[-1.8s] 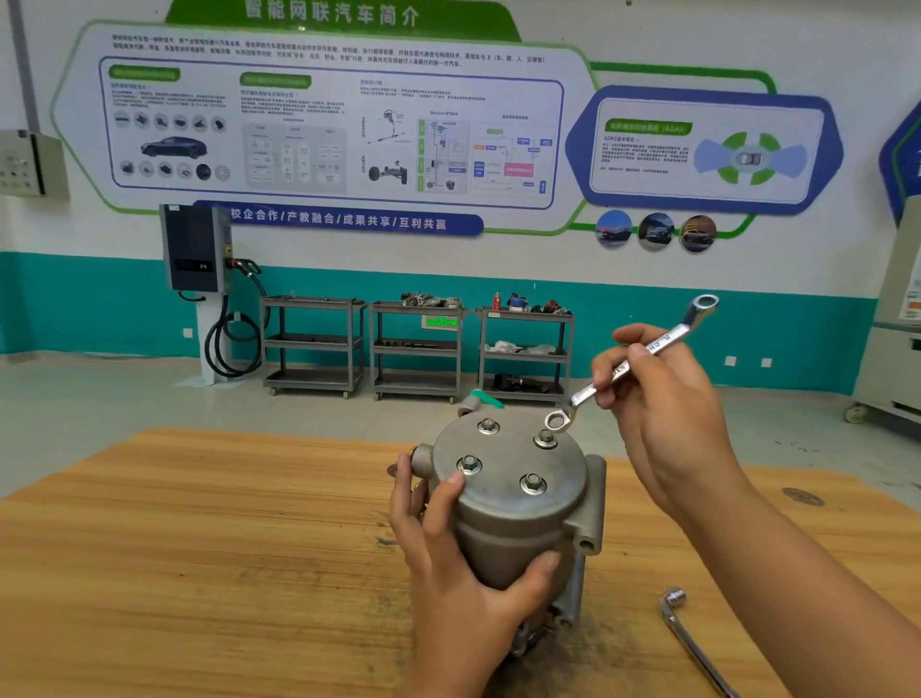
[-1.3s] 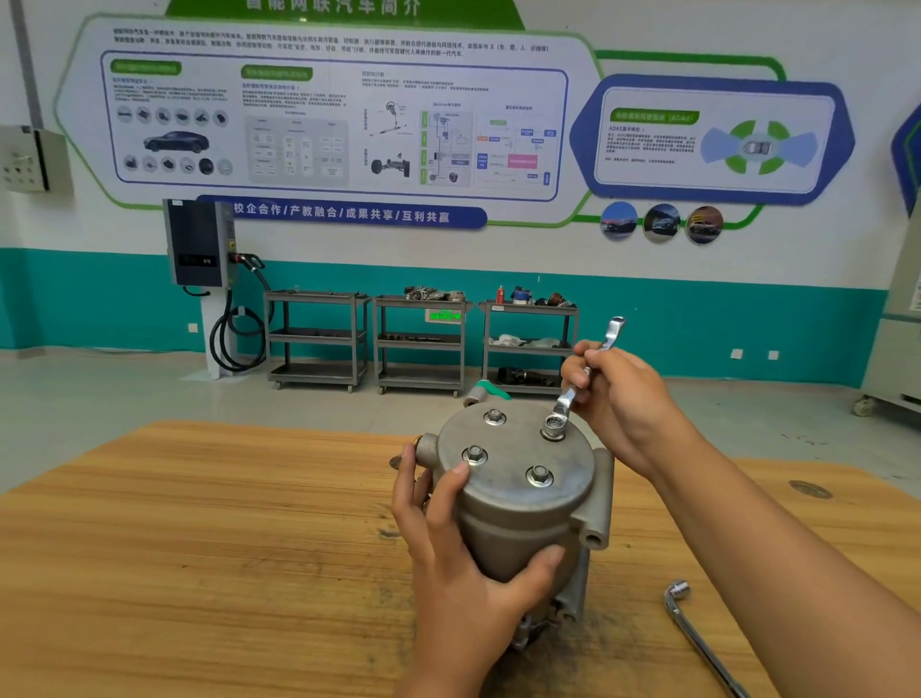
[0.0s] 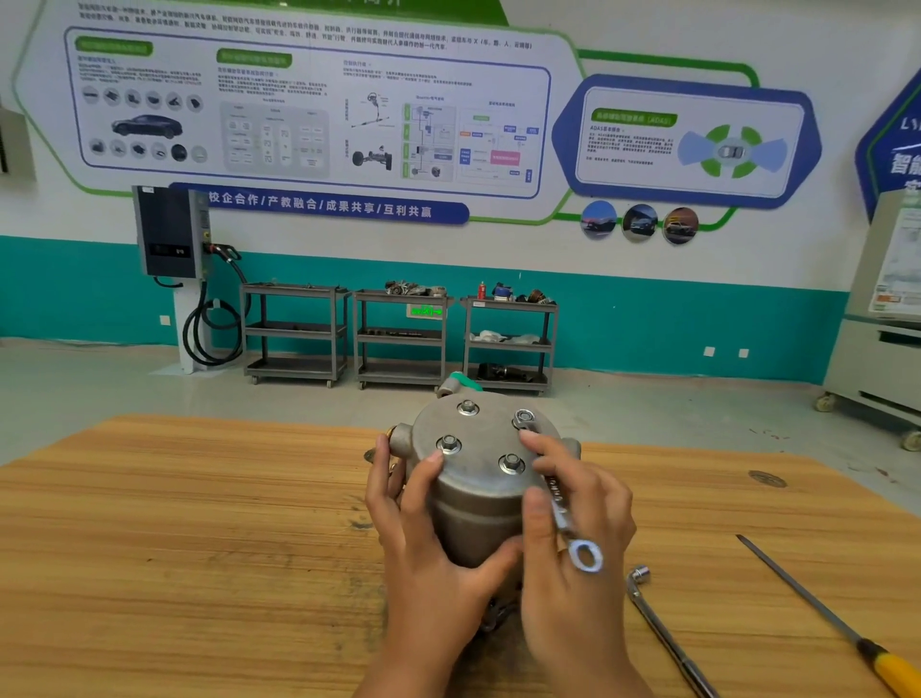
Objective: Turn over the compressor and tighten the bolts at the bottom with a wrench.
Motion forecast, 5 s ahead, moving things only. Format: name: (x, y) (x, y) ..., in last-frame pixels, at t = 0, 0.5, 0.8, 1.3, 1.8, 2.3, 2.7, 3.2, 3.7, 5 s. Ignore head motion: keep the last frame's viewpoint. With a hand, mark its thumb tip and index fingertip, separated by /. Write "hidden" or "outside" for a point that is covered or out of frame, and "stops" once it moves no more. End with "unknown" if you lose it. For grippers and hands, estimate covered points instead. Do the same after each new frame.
gray metal compressor: (485, 496) (468, 496) (471, 497) (485, 503) (483, 499) (483, 500) (485, 499) (479, 502) (462, 506) (484, 500)
double-ended ring wrench: (555, 489) (493, 472) (506, 468) (620, 372) (568, 359) (576, 391) (614, 453) (541, 490) (483, 457) (557, 378)
left hand: (533, 539)/(452, 452) (517, 518)/(442, 445) (518, 532)/(438, 450) (532, 537)/(441, 447) (532, 540)/(447, 449) (530, 541)/(451, 452) (528, 543)/(450, 452) (529, 532)/(448, 450) (522, 535)/(436, 454) (531, 538)/(446, 451)
right hand: (526, 478)/(518, 442) (480, 481)/(466, 457) (487, 472)/(480, 459) (622, 342)/(608, 338) (567, 328)/(553, 329) (577, 367)/(576, 372) (600, 429)/(608, 427) (509, 477)/(514, 440) (479, 442)/(461, 437) (570, 335)/(548, 349)

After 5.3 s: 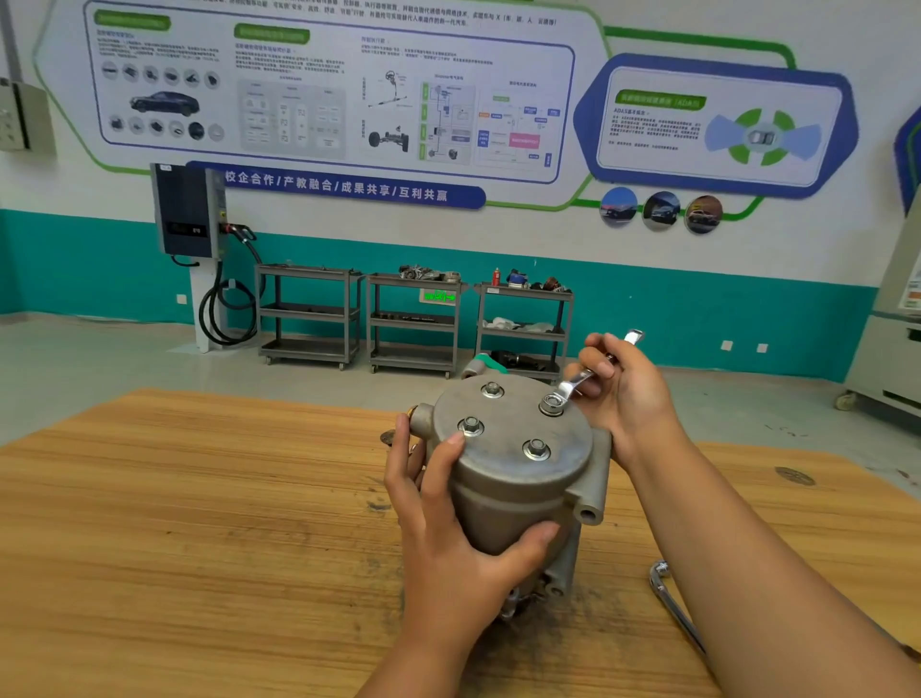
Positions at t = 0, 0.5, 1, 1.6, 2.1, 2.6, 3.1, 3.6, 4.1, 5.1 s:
double-ended ring wrench: (593, 370) (652, 414) (642, 475) (557, 463) (653, 317) (577, 362) (632, 391) (659, 461) (545, 471) (593, 341)
left hand: (560, 527)/(474, 434) (567, 530)/(488, 435) (565, 530)/(482, 432) (556, 523)/(466, 432) (561, 532)/(475, 436) (564, 528)/(476, 435) (568, 525)/(489, 435) (566, 526)/(482, 435) (546, 512)/(465, 434) (558, 528)/(466, 437)
right hand: (595, 335)/(590, 343) (654, 386)/(644, 388) (630, 453)/(636, 438) (541, 457)/(518, 437) (657, 273)/(633, 290) (576, 317)/(568, 330) (638, 364)/(635, 368) (635, 442)/(630, 416) (523, 479)/(505, 441) (610, 298)/(589, 310)

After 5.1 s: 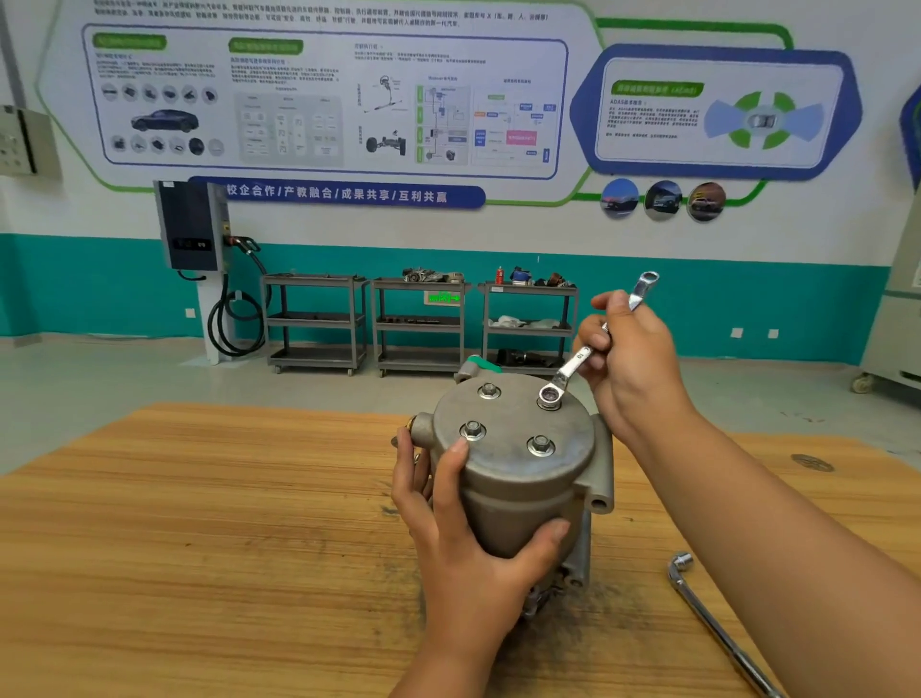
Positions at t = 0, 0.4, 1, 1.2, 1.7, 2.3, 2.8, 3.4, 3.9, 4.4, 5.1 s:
gray metal compressor: (515, 489) (520, 489) (534, 488) (534, 488) (513, 487) (518, 486) (519, 486) (528, 488) (545, 486) (539, 487) (517, 489)
double-ended ring wrench: (599, 337) (598, 366) (666, 446) (638, 472) (546, 469) (610, 406) (636, 335) (606, 370) (680, 423) (679, 459) (622, 467)
left hand: (571, 526)/(475, 439) (577, 526)/(486, 438) (581, 528)/(494, 437) (578, 527)/(492, 435) (558, 516)/(475, 435) (567, 527)/(478, 439) (567, 525)/(479, 432) (577, 532)/(495, 435) (589, 523)/(506, 428) (585, 528)/(503, 432) (576, 528)/(484, 438)
right hand: (614, 292)/(593, 306) (609, 333)/(602, 343) (672, 438)/(675, 428) (629, 480)/(654, 455) (526, 464)/(529, 437) (594, 381)/(553, 389) (656, 287)/(628, 295) (609, 340)/(607, 344) (681, 392)/(665, 392) (677, 452)/(650, 425) (603, 453)/(585, 411)

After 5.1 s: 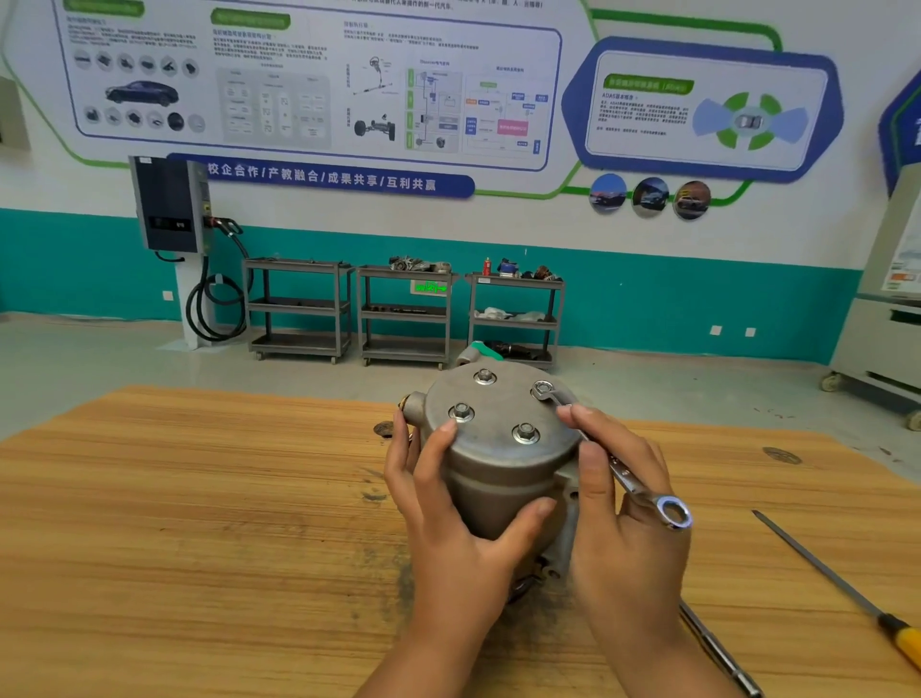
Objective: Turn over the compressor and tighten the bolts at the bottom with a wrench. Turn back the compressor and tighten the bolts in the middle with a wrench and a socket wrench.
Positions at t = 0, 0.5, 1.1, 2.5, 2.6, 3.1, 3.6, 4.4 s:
gray metal compressor: (501, 475) (514, 473) (510, 482) (539, 512) (543, 521) (553, 533) (525, 528) (529, 539)
double-ended ring wrench: (604, 453) (720, 448) (734, 603) (736, 592) stops
left hand: (557, 513)/(469, 424) (553, 514)/(467, 415) (551, 522)/(429, 405) (539, 494)/(512, 435) (537, 488)/(517, 439) (532, 485)/(516, 452) (482, 450)/(481, 480) (494, 462)/(475, 513)
right hand: (587, 439)/(570, 398) (707, 439)/(694, 428) (682, 541)/(702, 579) (585, 528)/(561, 460) (590, 523)/(565, 457) (590, 508)/(570, 461) (524, 463)/(535, 464) (534, 448)/(540, 500)

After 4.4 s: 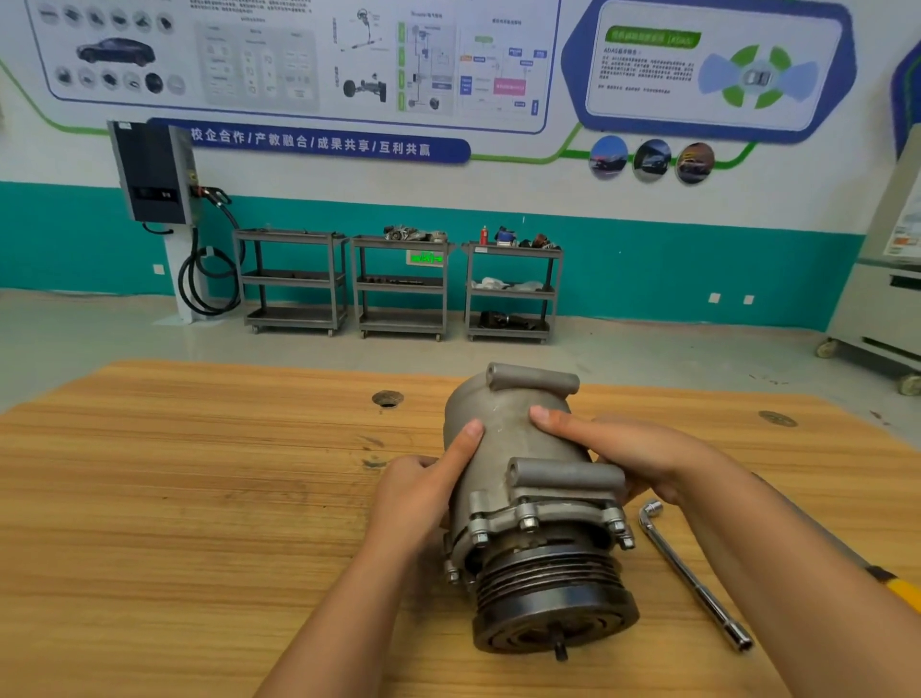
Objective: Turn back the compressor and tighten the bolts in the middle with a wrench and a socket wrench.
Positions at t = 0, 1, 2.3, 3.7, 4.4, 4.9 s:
gray metal compressor: (528, 501) (538, 509) (624, 574) (540, 502) (544, 467) (547, 463)
L-shaped socket wrench: (688, 576) (688, 576) (688, 576) (695, 573) (720, 450) (686, 314)
left hand: (493, 426)/(475, 478) (502, 540)/(473, 438) (524, 470)/(558, 495) (555, 612)/(466, 447) (527, 543)/(483, 434) (529, 545)/(497, 444)
right hand: (534, 412)/(539, 464) (612, 530)/(574, 443) (677, 449)/(623, 552) (658, 563)/(691, 577) (696, 448)/(673, 448) (662, 313)/(641, 295)

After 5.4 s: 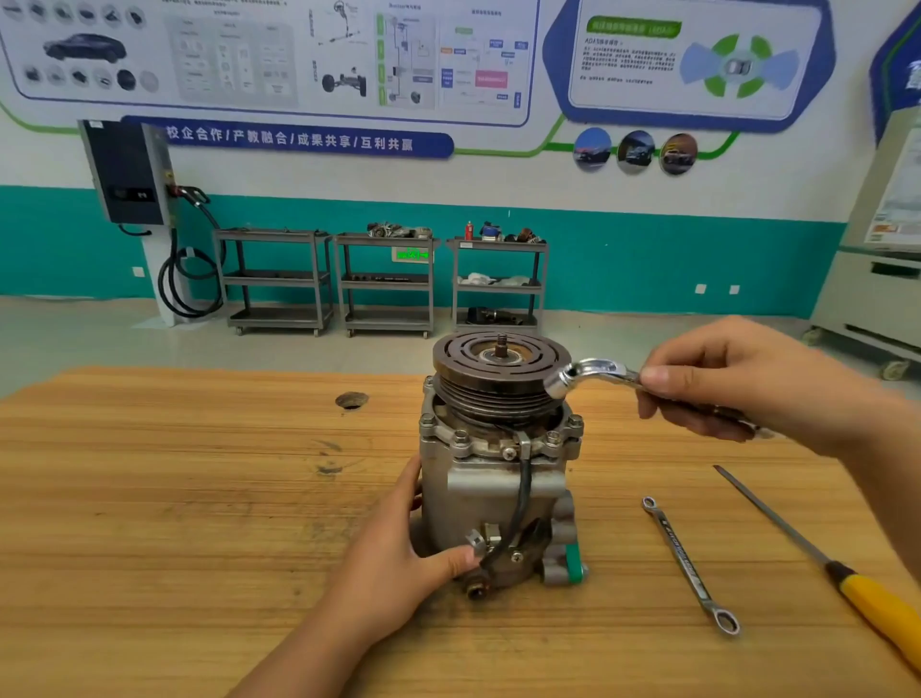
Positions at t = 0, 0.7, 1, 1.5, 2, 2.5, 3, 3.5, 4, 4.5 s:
L-shaped socket wrench: (655, 386) (645, 381) (620, 372) (603, 365) (605, 376) (621, 384) (645, 383) (659, 387) (662, 414) (566, 455)
left hand: (480, 549)/(426, 449) (496, 578)/(425, 426) (470, 584)/(416, 420) (507, 514)/(434, 334) unknown
right hand: (646, 376)/(640, 418) (616, 371)/(632, 407) (602, 366)/(605, 394) (584, 366)/(581, 391) (583, 371)/(613, 404) (571, 364)/(633, 427) (640, 392)/(657, 389) (687, 399)/(660, 368) (661, 436)/(650, 425) (482, 418)/(525, 475)

